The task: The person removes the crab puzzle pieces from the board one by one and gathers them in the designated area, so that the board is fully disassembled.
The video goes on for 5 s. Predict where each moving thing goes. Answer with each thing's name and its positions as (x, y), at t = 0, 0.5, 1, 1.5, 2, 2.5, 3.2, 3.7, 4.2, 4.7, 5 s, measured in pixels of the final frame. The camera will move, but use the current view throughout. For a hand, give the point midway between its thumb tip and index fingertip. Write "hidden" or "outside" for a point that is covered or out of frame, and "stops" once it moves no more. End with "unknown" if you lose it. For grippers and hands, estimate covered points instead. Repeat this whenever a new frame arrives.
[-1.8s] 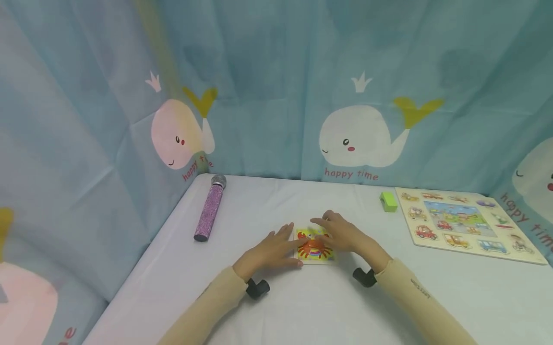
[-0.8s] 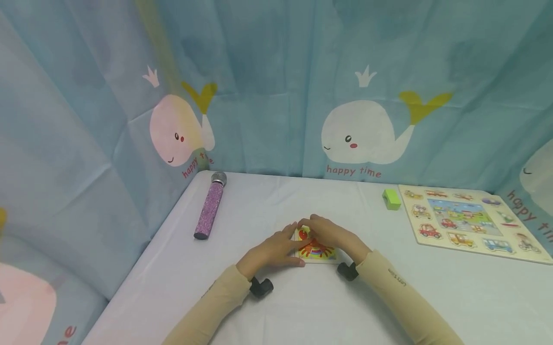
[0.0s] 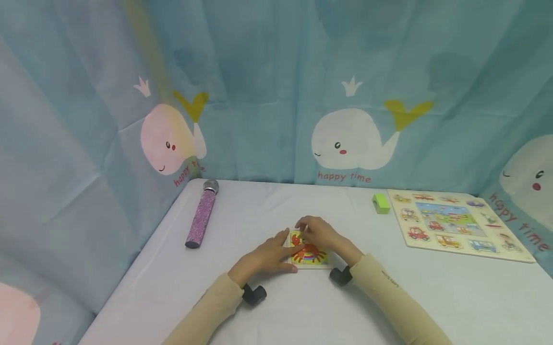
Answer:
crab claw puzzle piece: (297, 237) (309, 229) (343, 231) stops
right hand: (291, 234) (307, 225) (341, 228) (338, 230) (327, 229) (299, 242) stops

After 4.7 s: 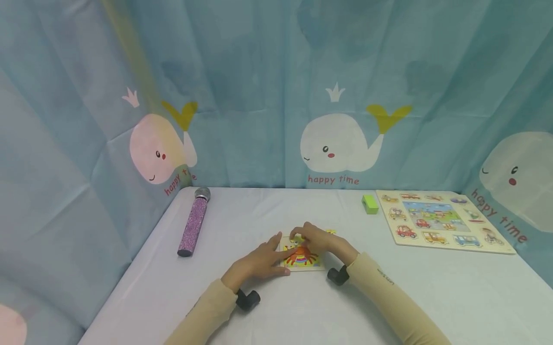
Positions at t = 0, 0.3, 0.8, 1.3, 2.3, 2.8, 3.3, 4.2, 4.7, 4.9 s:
crab eyes puzzle piece: (299, 239) (298, 238) (299, 240) (299, 240) (329, 229) (347, 233) stops
right hand: (292, 244) (292, 244) (292, 243) (294, 240) (330, 226) (347, 230) (345, 230) (303, 249) stops

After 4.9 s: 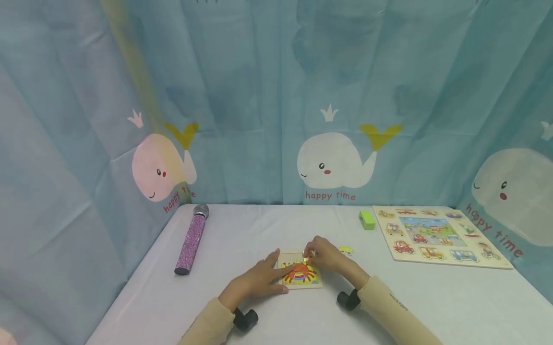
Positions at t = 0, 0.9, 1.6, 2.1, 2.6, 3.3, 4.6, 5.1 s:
crab claw puzzle piece: (308, 260) (311, 256) (360, 248) stops
crab side puzzle piece: (288, 268) (288, 268) (288, 268) (288, 268) (288, 268) (288, 269) (298, 257) (332, 256)
right hand: (302, 263) (307, 250) (354, 242) (358, 246) unknown

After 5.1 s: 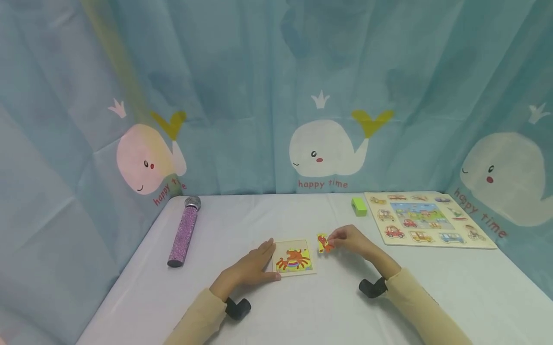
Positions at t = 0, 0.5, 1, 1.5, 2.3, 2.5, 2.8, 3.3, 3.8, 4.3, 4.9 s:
orange crab body puzzle piece: (294, 256) (294, 256) (294, 256) (294, 254) (293, 252) (294, 251) (296, 251) (297, 249) (331, 247) (345, 252) hidden
right hand: (325, 245) (324, 251) (306, 247) (288, 254) (286, 252) (288, 250) (291, 248) (295, 245) (329, 242) (341, 248) (322, 248)

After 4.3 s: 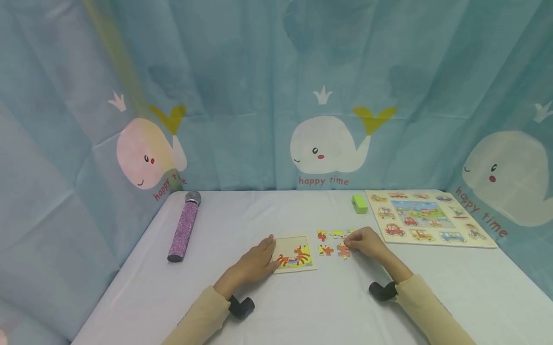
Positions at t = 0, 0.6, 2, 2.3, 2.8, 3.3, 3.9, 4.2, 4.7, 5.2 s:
crab side puzzle piece: (303, 251) (303, 251) (303, 252) (304, 252) (304, 252) (314, 246) (356, 248) (359, 251) stops
right hand: (341, 246) (321, 245) (302, 256) (302, 255) (303, 248) (313, 243) (353, 245) (359, 249) (359, 249) (306, 251)

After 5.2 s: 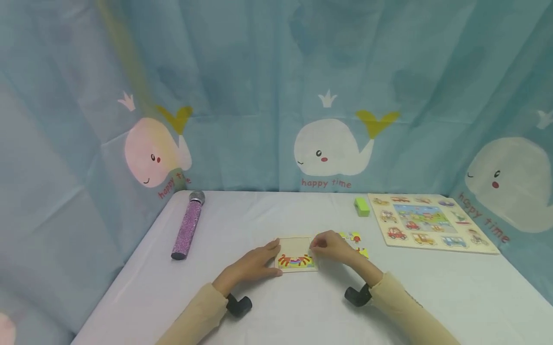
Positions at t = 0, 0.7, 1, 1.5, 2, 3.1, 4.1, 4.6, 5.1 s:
crab legs puzzle piece: (284, 262) (283, 263) (282, 263) (282, 262) (283, 260) (319, 252) (329, 269) stops
right hand: (308, 252) (279, 261) (279, 261) (278, 261) (279, 259) (317, 253) (325, 263) (297, 261) (292, 268)

